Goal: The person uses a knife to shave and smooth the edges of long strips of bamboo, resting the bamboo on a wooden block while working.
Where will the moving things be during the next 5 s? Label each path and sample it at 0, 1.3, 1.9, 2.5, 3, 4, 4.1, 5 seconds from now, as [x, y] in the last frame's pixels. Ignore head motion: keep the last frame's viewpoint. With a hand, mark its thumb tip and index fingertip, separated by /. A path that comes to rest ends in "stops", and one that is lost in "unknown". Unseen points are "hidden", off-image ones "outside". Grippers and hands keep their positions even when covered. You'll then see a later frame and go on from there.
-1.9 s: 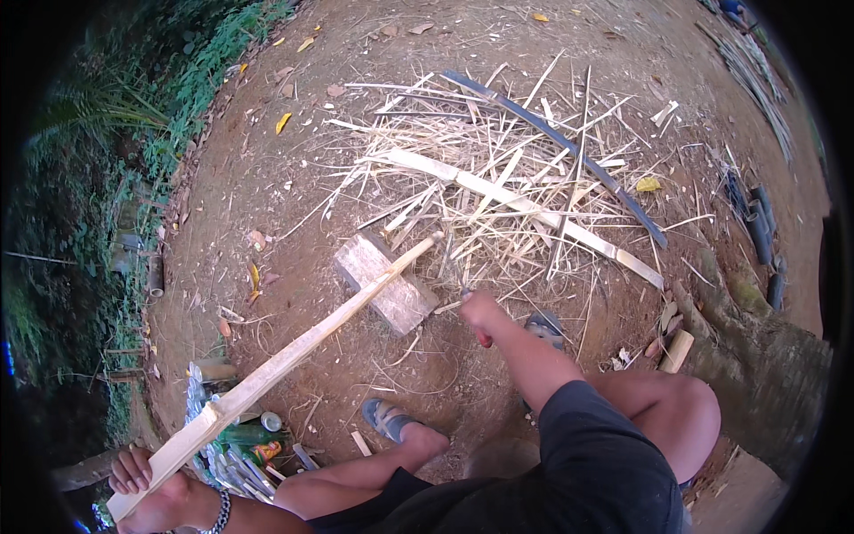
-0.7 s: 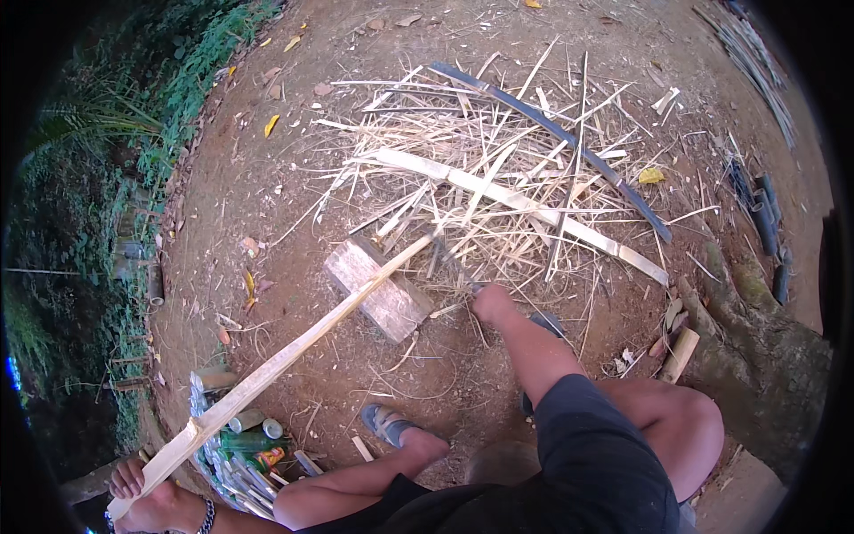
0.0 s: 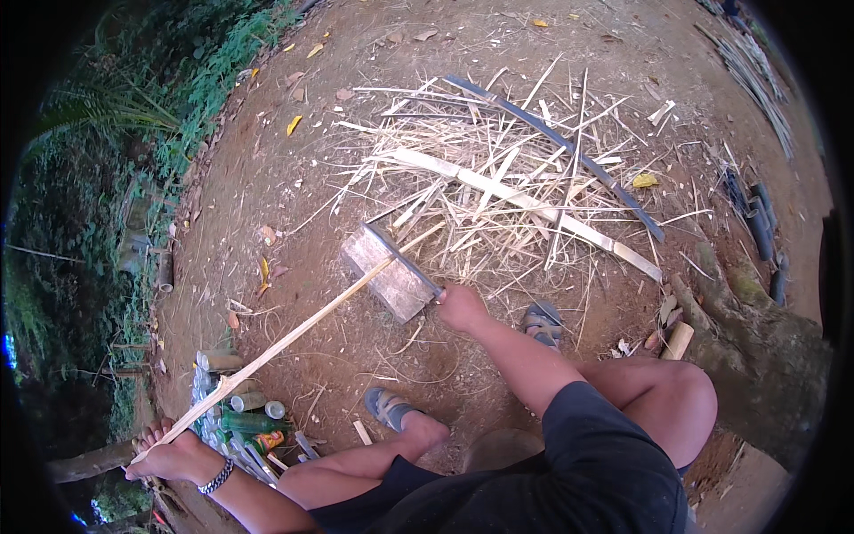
long bamboo strip: [278, 347] [269, 339] [267, 396] [355, 298] [199, 409] [114, 501] [126, 496] [213, 519]
machete with red handle: [410, 266] [475, 257] [456, 257] [687, 178] hidden [445, 252] [434, 263] [298, 377]
left hand: [129, 481]/[145, 444] [125, 449]/[145, 417] [143, 522]/[154, 499] [179, 430]/[197, 414] [153, 397]/[152, 380] unknown
right hand: [443, 299]/[447, 299] [473, 292]/[475, 295] [424, 297]/[423, 296] [585, 146]/[587, 157] unknown

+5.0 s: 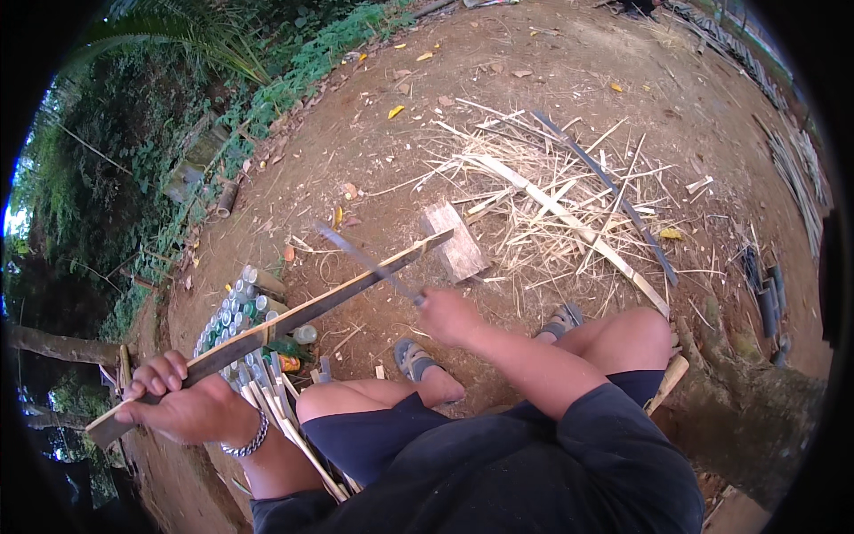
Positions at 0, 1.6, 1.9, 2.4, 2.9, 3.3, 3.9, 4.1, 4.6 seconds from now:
long bamboo strip: [278, 326] [297, 319] [286, 308] [273, 308] [300, 367] [308, 371] [309, 313] [305, 293] [291, 279]
machete with red handle: [380, 271] [469, 249] [472, 247] [467, 241] [376, 282] [382, 285] [390, 253] [448, 247] [467, 245]
left hand: [121, 421]/[141, 391] [103, 403]/[128, 385] [103, 388]/[124, 364] [114, 416]/[133, 375] [177, 502]/[198, 459] [188, 521]/[211, 475] [139, 464]/[163, 430] [110, 419]/[137, 391] [90, 375]/[115, 348]
right hand: [426, 311]/[426, 306] [487, 279]/[490, 277] [482, 281]/[486, 283] [467, 289]/[469, 288] [419, 325]/[419, 313] [427, 323]/[427, 313] [439, 292]/[439, 290] [461, 285]/[459, 279] [479, 285]/[483, 286]

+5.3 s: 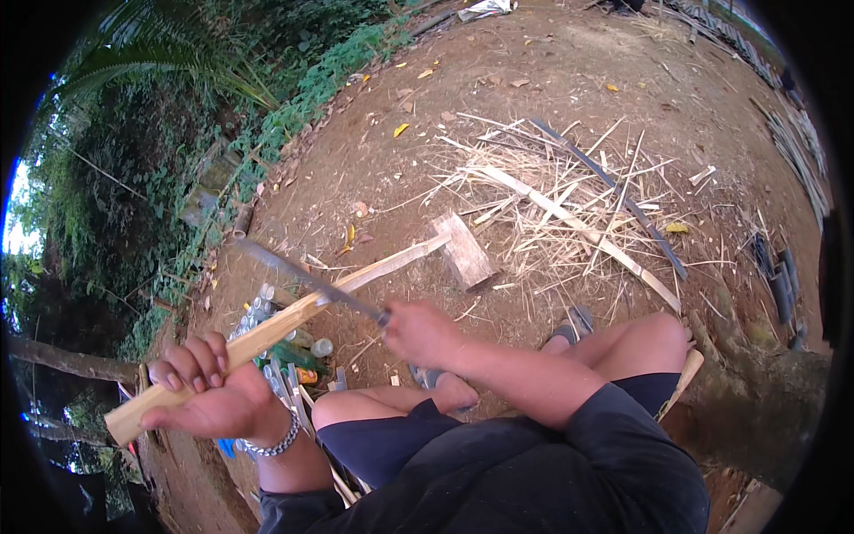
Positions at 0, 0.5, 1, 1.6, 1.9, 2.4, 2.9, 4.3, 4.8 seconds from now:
long bamboo strip: [287, 319] [289, 351] [306, 306] [307, 295] [306, 279] [286, 287] [306, 322] [311, 267] [297, 270]
machete with red handle: [324, 288] [333, 312] [412, 250] [430, 260] [466, 248] [439, 252] [409, 266] [446, 249] [465, 249]
left hand: [137, 425]/[177, 384] [168, 461]/[203, 428] [142, 420]/[178, 401] [105, 371]/[142, 355] [103, 366]/[143, 337] [133, 393]/[158, 343] [173, 449]/[202, 394] [110, 364]/[150, 329] [109, 337]/[145, 315]
right hand: [398, 329]/[397, 316] [414, 333]/[412, 320] [433, 298]/[435, 293] [460, 284]/[462, 287] [485, 285]/[485, 285] [456, 302]/[459, 295] [441, 314]/[440, 303] [460, 287]/[461, 283] [474, 282]/[477, 282]

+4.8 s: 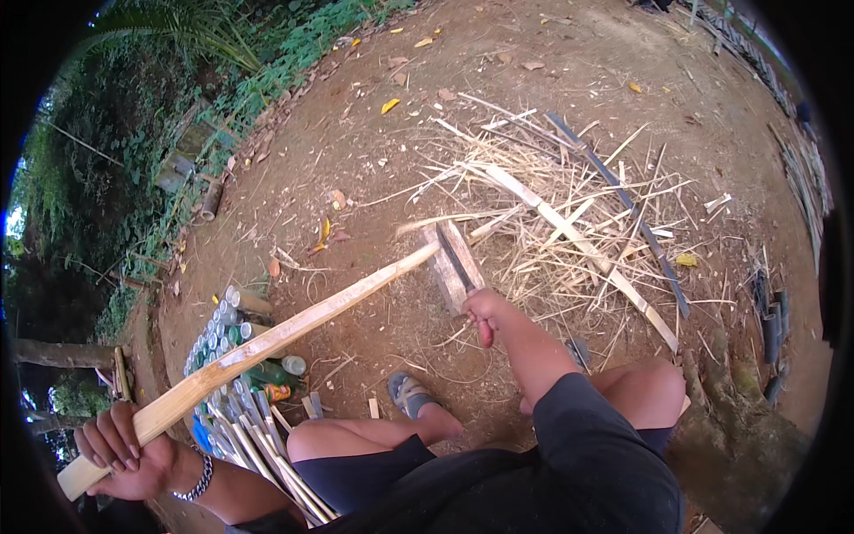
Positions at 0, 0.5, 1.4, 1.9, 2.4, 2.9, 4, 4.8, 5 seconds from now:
long bamboo strip: [254, 351] [259, 426] [285, 400] [287, 381] [285, 361] [279, 360] [255, 398] [286, 498] [291, 491]
machete with red handle: [459, 268] [311, 337] [355, 324] [380, 288] [455, 278] [447, 272] [494, 281] [404, 326] [312, 388]
left hand: [83, 489]/[101, 457] outside/[164, 533] outside outside/[155, 529] unknown
right hand: [467, 308]/[470, 309] [384, 392]/[387, 375] [434, 347]/[433, 335] [435, 319]/[437, 315] [473, 317]/[477, 312] [460, 313]/[462, 311] [486, 322]/[491, 323] [437, 391]/[442, 374] [389, 431]/[391, 415]

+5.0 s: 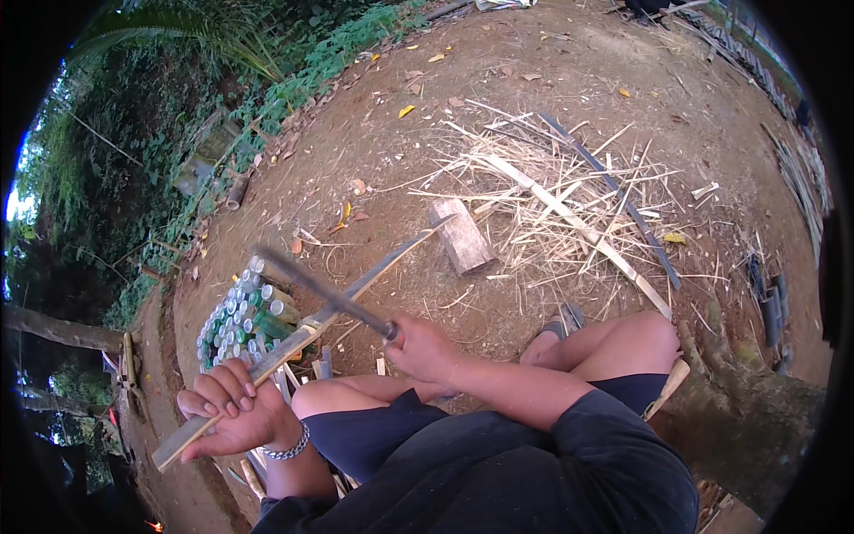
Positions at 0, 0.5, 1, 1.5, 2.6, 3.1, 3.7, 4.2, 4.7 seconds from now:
long bamboo strip: [304, 334] [308, 331] [311, 329] [311, 313] [311, 272] [309, 292] [324, 299] [328, 256] [314, 250]
machete with red handle: [331, 295] [342, 282] [397, 250] [384, 259] [473, 236] [386, 253] [351, 258] [452, 237] [453, 232]
left hand: [181, 462]/[211, 413] [182, 462]/[212, 413] [181, 459]/[213, 410] [164, 440]/[192, 395] [118, 372]/[152, 341] [152, 428]/[187, 379] [165, 445]/[202, 390] [117, 377]/[160, 341] [98, 325]/[138, 308]
right hand: [396, 340]/[398, 327] [399, 326]/[401, 314] [425, 302]/[430, 291] [418, 306]/[420, 296] [476, 277]/[478, 276] [415, 308]/[420, 300] [413, 298]/[415, 286] [454, 277]/[456, 272] [461, 273]/[465, 269]

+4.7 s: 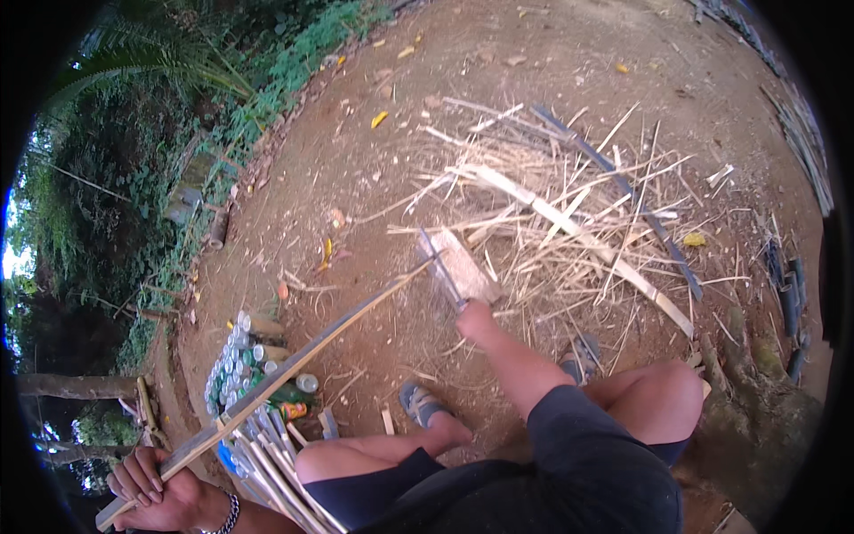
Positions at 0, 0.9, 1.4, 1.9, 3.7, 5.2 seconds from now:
long bamboo strip: [274, 382] [244, 417] [248, 463] [261, 468] [285, 435] [298, 392]
machete with red handle: [444, 274] [486, 291] [366, 344] [401, 321] [337, 357] [373, 325]
left hand: [116, 529]/[134, 504] [133, 524]/[127, 481] outside/[160, 506] outside/[176, 526] outside outside/[158, 520]
right hand: [459, 322]/[463, 314] [480, 339]/[487, 338] [417, 401]/[418, 385] [431, 374]/[434, 361] [432, 368]/[430, 358] [434, 353]/[435, 346]

